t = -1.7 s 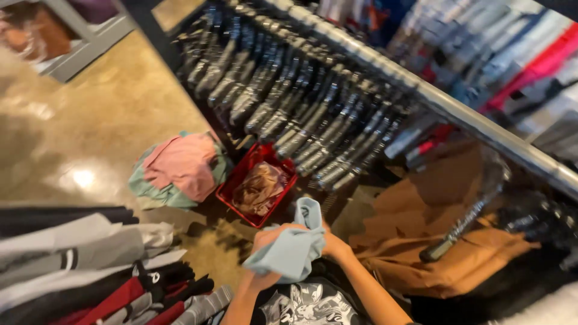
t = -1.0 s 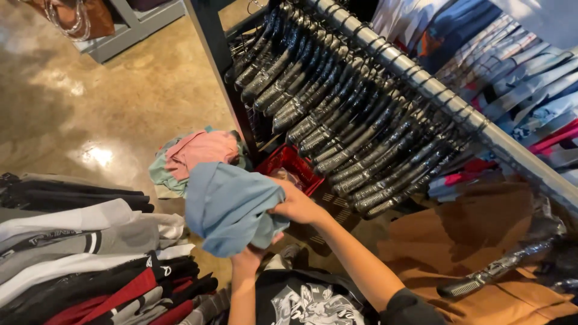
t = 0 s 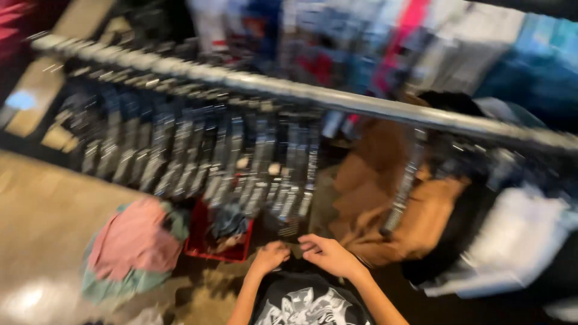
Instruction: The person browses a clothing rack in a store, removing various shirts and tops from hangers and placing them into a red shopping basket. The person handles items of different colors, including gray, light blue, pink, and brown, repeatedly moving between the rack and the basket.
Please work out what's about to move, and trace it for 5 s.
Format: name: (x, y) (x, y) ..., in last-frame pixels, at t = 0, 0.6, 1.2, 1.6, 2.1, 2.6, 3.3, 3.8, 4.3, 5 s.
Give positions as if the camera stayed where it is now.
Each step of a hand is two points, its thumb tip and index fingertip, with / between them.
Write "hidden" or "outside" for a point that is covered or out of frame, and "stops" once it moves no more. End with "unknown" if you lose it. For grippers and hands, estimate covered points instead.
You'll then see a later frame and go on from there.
brown polo shirt: (375, 194) (375, 194) (370, 193) (379, 200) (380, 197) (377, 188) (374, 189) (379, 199) (364, 215) (272, 268)
black plastic-wrapped hanger: (406, 183) (383, 175) (312, 172) (313, 182) stops
black plastic-wrapped hanger: hidden (484, 191) (484, 191) (484, 191) (484, 191) (484, 191) (484, 191) (448, 225) (418, 211) (418, 211)
left hand: (287, 251)/(285, 252) (371, 216)/(372, 211) (279, 228)/(297, 222) (342, 233)/(350, 235) (399, 213)/(398, 209) (403, 211)/(396, 211) (397, 216)/(396, 219) (428, 234)/(412, 240) (365, 254)/(374, 230) (264, 314)/(268, 307)
right hand: (308, 254)/(302, 241) (409, 243)/(409, 241) (378, 184)/(384, 180) (397, 202)/(402, 201) (421, 217)/(426, 214) (413, 213)/(424, 216) (417, 239)/(427, 245) (396, 285)/(401, 292) (366, 256)/(370, 256) (286, 280)/(274, 252)

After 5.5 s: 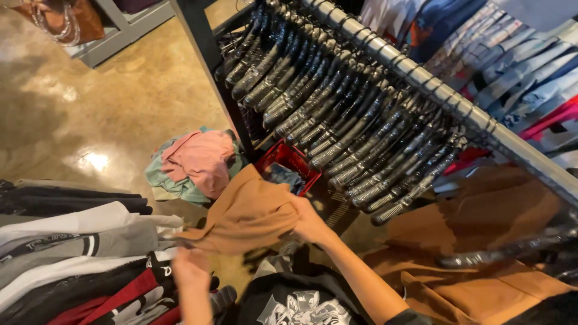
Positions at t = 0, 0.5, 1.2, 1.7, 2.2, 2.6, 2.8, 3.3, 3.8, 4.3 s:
brown polo shirt: (246, 215) (245, 204) (280, 195) stops
brown polo shirt: (470, 239) (470, 239) (470, 239) (470, 239) (470, 239) (470, 267) (456, 260) (453, 264) (464, 271) (478, 279)
black plastic-wrapped hanger: (506, 253) (506, 253) (506, 253) (506, 253) (527, 272) (482, 228) (447, 214) (402, 186) stops
left hand: (182, 240)/(187, 229) (215, 226)/(225, 216) (273, 258)/(278, 260) (386, 262)/(383, 253) (489, 304)/(480, 277) (435, 234)/(440, 238) (410, 224)/(418, 229) (359, 224)/(376, 230) (473, 266)/(474, 262) (497, 282)/(490, 275)
right hand: (273, 218)/(267, 196) (268, 198)/(261, 179) (300, 229)/(295, 209) (356, 271)/(357, 259) (414, 320)/(416, 317) (484, 265)/(486, 268) (473, 252)/(480, 247) (481, 260)/(493, 257) (489, 273)/(494, 270) (502, 286)/(511, 285)

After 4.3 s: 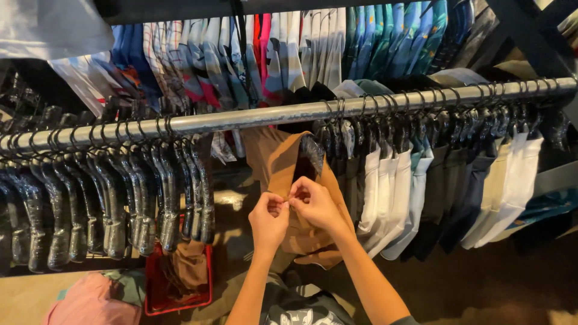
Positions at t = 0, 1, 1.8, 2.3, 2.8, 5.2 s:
brown polo shirt: (303, 199) (307, 197) (303, 192) (299, 192) (282, 185) (185, 268)
black plastic-wrapped hanger: (312, 155) (312, 155) (324, 166) (300, 179) (295, 191) (335, 159)
left hand: (288, 201)/(281, 201) (311, 204)/(313, 201) (334, 210)/(333, 191) (305, 201)/(299, 190) (276, 212)/(280, 206) outside
right hand: (290, 201)/(293, 196) (309, 249)/(312, 253) (311, 246)/(310, 244) (289, 269)/(282, 260) (271, 228)/(273, 221) (217, 255)/(209, 237)

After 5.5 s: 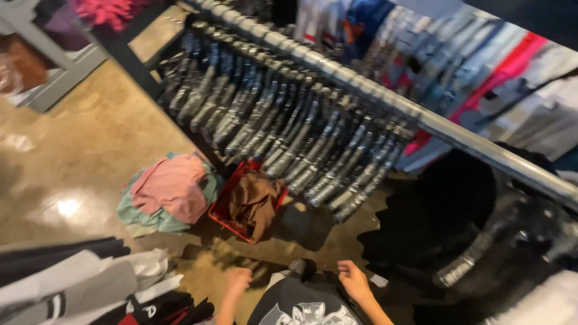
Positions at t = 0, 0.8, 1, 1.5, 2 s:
black plastic-wrapped hanger: (479, 246) (469, 241) (456, 236) (386, 207) (367, 188)
left hand: (249, 271)/(251, 270) (436, 299)/(443, 282) (423, 277)/(420, 276) (355, 242)/(360, 248) (324, 231)/(360, 252)
right hand: (339, 274)/(338, 261) (455, 319)/(453, 316) (452, 303)/(454, 296) (428, 238)/(440, 227) (438, 239)/(452, 235)

